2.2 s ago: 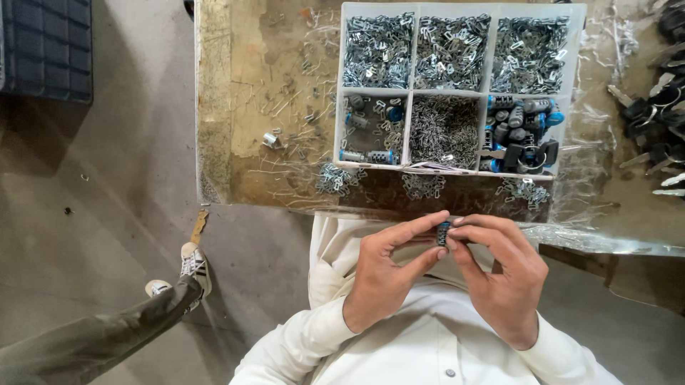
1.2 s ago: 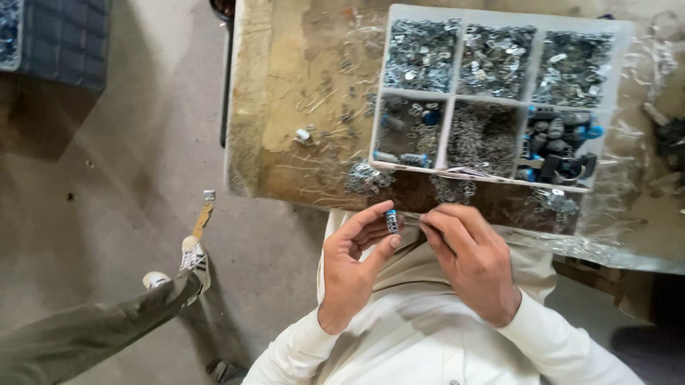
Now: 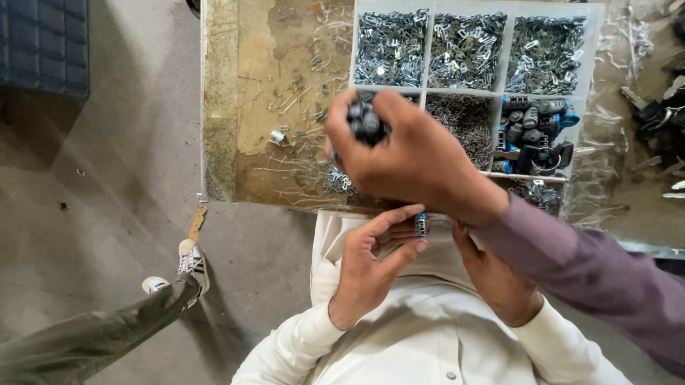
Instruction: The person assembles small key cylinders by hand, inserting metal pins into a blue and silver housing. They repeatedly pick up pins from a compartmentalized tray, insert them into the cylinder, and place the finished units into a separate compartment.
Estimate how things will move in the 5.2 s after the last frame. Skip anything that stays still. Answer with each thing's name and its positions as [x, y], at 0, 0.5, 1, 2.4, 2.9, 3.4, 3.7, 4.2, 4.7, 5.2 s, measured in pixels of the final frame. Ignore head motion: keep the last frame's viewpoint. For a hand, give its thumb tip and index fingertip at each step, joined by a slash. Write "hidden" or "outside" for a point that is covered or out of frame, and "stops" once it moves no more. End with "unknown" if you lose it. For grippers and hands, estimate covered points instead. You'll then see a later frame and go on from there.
blue and silver key cylinder: [421, 225] [438, 236] [442, 229] [359, 221] [386, 226] [424, 236] [426, 234] [446, 250] stops
black-headed keys on a ring: [542, 158] [542, 158] [542, 158] [542, 158] [542, 158] [542, 158] [542, 158] [542, 158] [520, 245] [488, 247]
left hand: [430, 240]/[425, 202] [438, 247]/[437, 220] [445, 254]/[443, 214] [368, 239]/[357, 204] [391, 248]/[383, 211] [427, 258]/[425, 214] [429, 257]/[428, 212] [442, 265]/[444, 239] [442, 256]/[445, 231] [440, 255]/[447, 233]
right hand: [395, 113]/[378, 105] [406, 172]/[393, 145] [467, 237]/[476, 215] [386, 222]/[373, 193] [401, 234]/[404, 219] [440, 250]/[442, 236] [449, 245]/[447, 224] [490, 226]/[502, 201] [531, 235]/[528, 214] [486, 253]/[487, 226]

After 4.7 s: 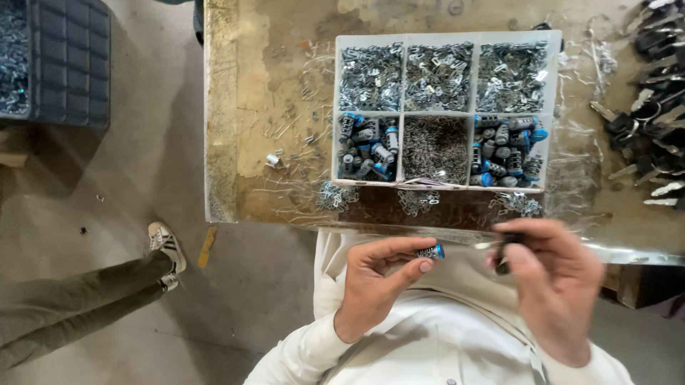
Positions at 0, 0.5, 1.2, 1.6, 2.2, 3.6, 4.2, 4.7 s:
blue and silver key cylinder: [430, 252] [430, 255] [428, 264] [429, 268] [430, 272] hidden hidden hidden
blue and silver key cylinder: hidden hidden hidden hidden hidden [371, 166] [431, 222] [420, 198]
black-headed keys on a ring: [506, 251] [477, 254] [453, 270] [455, 275] [454, 277] hidden hidden hidden
left hand: [428, 265]/[431, 241] [427, 264]/[434, 243] [424, 267]/[430, 256] [423, 269]/[432, 259] [423, 276]/[430, 263] [382, 179]/[364, 151] [425, 243]/[419, 214] [426, 221]/[411, 181]
right hand: [509, 241]/[504, 220] [470, 261]/[468, 234] [459, 282]/[457, 264] [461, 285]/[459, 267] [462, 289]/[463, 268] [452, 277]/[440, 259] [445, 229]/[444, 206] [452, 185]/[459, 157]

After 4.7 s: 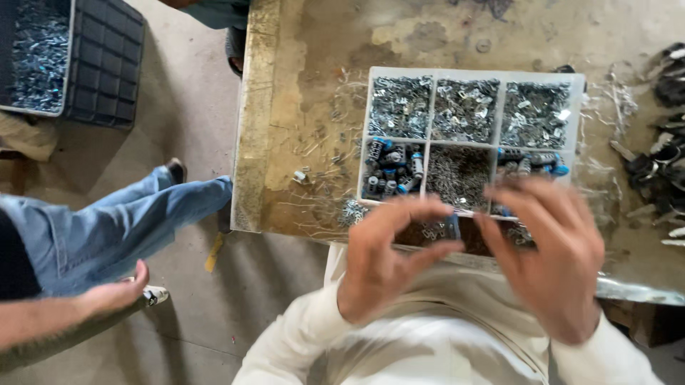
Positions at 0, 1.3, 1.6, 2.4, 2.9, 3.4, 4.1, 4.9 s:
blue and silver key cylinder: [454, 227] [471, 182] [472, 185] [474, 191] [472, 187] [470, 187] [464, 178] [469, 185]
left hand: [457, 249]/[447, 209] [465, 201]/[473, 163] [462, 202]/[475, 164] [465, 207]/[483, 172] [466, 207]/[476, 166] [465, 207]/[476, 163] [461, 195]/[469, 156] [464, 203]/[471, 162]
right hand: [482, 216]/[492, 191] [479, 202]/[485, 185] [482, 196]/[487, 182] [479, 200]/[487, 185] [487, 190]/[490, 181] [481, 193]/[489, 181] [469, 200]/[476, 179] [480, 194]/[488, 180]

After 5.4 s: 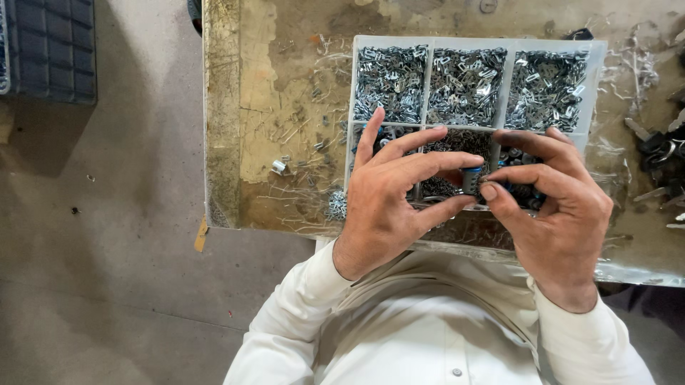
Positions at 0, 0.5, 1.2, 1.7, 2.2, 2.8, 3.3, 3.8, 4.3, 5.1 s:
blue and silver key cylinder: [471, 181] [472, 180] [470, 178] [473, 182] [474, 184] [464, 173] [505, 293] [522, 267] [492, 269] [443, 281]
black-headed keys on a ring: hidden hidden hidden hidden hidden [678, 154] outside outside [564, 186] [548, 187]
left hand: [470, 203]/[478, 157] [467, 203]/[480, 157] [469, 197]/[477, 152] [476, 201]/[489, 153] [475, 203]/[488, 154] [469, 190]/[471, 144] [507, 315]/[510, 270] [530, 296]/[521, 248] [502, 297]/[492, 250] [447, 303]/[446, 262]
right hand: [482, 185]/[490, 173] [482, 185]/[490, 171] [481, 186]/[487, 167] [489, 184]/[495, 172] [483, 183]/[493, 174] [538, 176]/[549, 162] [681, 158]/outside outside [558, 196]/[572, 178] [536, 246]/[546, 227]

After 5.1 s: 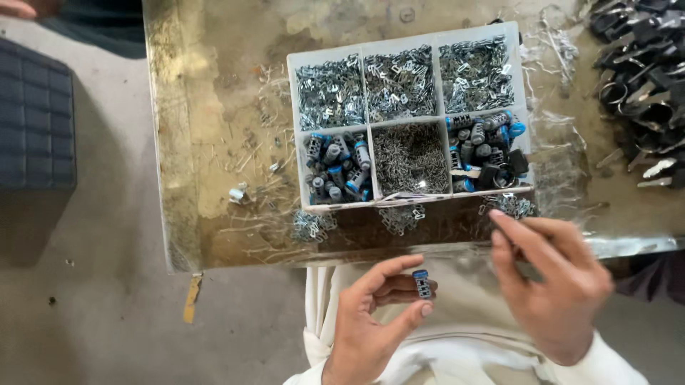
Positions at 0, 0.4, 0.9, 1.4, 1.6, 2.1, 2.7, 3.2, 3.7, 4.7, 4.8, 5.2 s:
blue and silver key cylinder: [422, 284] [426, 280] [440, 282] [428, 292] [431, 291] [439, 286] [434, 284] [425, 287] [330, 284] [400, 288] stops
left hand: [429, 308]/[422, 265] [434, 301]/[424, 263] [445, 304]/[437, 262] [432, 312]/[427, 269] [434, 312]/[430, 271] [442, 310]/[437, 268] [441, 305]/[432, 264] [429, 308]/[425, 266] [341, 303]/[327, 267] [404, 310]/[395, 267] stops
right hand: [502, 229]/[504, 206] [470, 259]/[473, 234] [454, 289]/[459, 273] [441, 294]/[445, 281] [445, 287]/[447, 274] [494, 254]/[494, 235] [461, 290]/[466, 277] [444, 289]/[443, 274] [344, 270]/[320, 245] [413, 293]/[418, 281] [411, 294]/[415, 282] [426, 273]/[421, 259]

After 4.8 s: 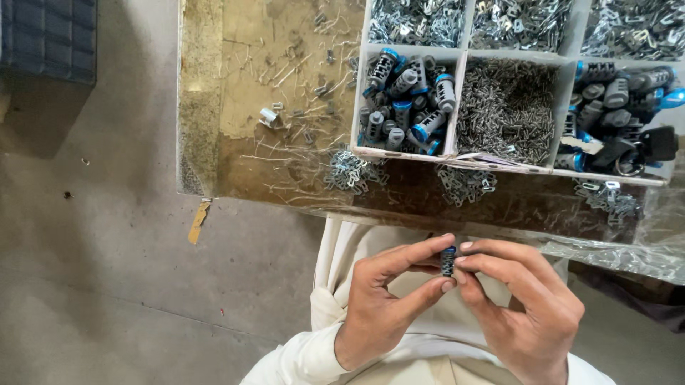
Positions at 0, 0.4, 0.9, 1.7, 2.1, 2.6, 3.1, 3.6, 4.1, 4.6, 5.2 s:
blue and silver key cylinder: [447, 261] [446, 261] [448, 255] [462, 262] [454, 254] [459, 260] [456, 260] [396, 243] [402, 245] [437, 259] [450, 279]
left hand: [451, 286]/[449, 236] [451, 288]/[448, 239] [455, 281]/[448, 234] [461, 286]/[460, 237] [458, 283]/[453, 234] [462, 287]/[458, 238] [456, 286]/[456, 235] [400, 267]/[390, 222] [407, 269]/[398, 226] [438, 284]/[438, 234] [448, 295]/[448, 268]
right hand: [460, 271]/[469, 257] [488, 250]/[488, 232] [479, 253]/[493, 241] [474, 271]/[481, 257] [509, 228]/[512, 201] [477, 269]/[487, 255] [469, 274]/[475, 261] [417, 239]/[404, 204] [434, 258]/[438, 242] [463, 265]/[462, 242] [558, 233]/[580, 199]

